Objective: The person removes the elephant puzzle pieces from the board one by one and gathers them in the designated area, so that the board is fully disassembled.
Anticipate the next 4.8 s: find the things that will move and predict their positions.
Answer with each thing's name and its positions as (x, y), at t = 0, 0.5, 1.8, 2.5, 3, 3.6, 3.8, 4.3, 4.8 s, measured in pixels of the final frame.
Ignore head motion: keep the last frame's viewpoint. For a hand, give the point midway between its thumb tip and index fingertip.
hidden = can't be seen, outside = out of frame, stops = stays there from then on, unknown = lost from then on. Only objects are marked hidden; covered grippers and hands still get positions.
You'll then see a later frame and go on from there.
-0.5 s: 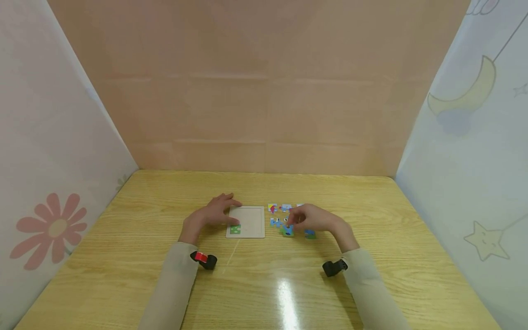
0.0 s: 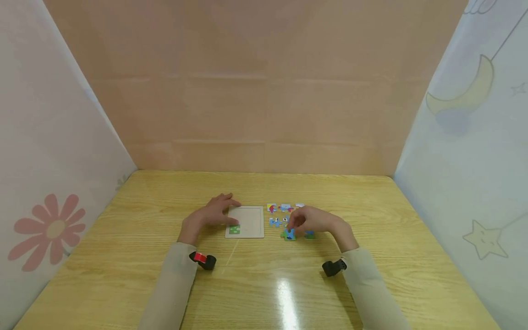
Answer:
green corner puzzle piece: (234, 230) (234, 230) (234, 230) (234, 230) (238, 225) (238, 225) (239, 224) (240, 224) (246, 222)
right hand: (297, 235) (299, 235) (266, 224) (250, 223) (241, 225) (240, 226) (242, 227) (244, 223) (250, 220)

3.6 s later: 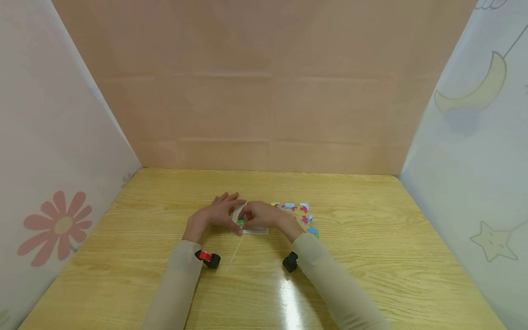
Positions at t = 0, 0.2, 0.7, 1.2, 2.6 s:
green corner puzzle piece: (241, 224) (242, 223) (243, 222) (249, 221) (272, 226)
right hand: (244, 225) (246, 225) (247, 222) (253, 218) (276, 226)

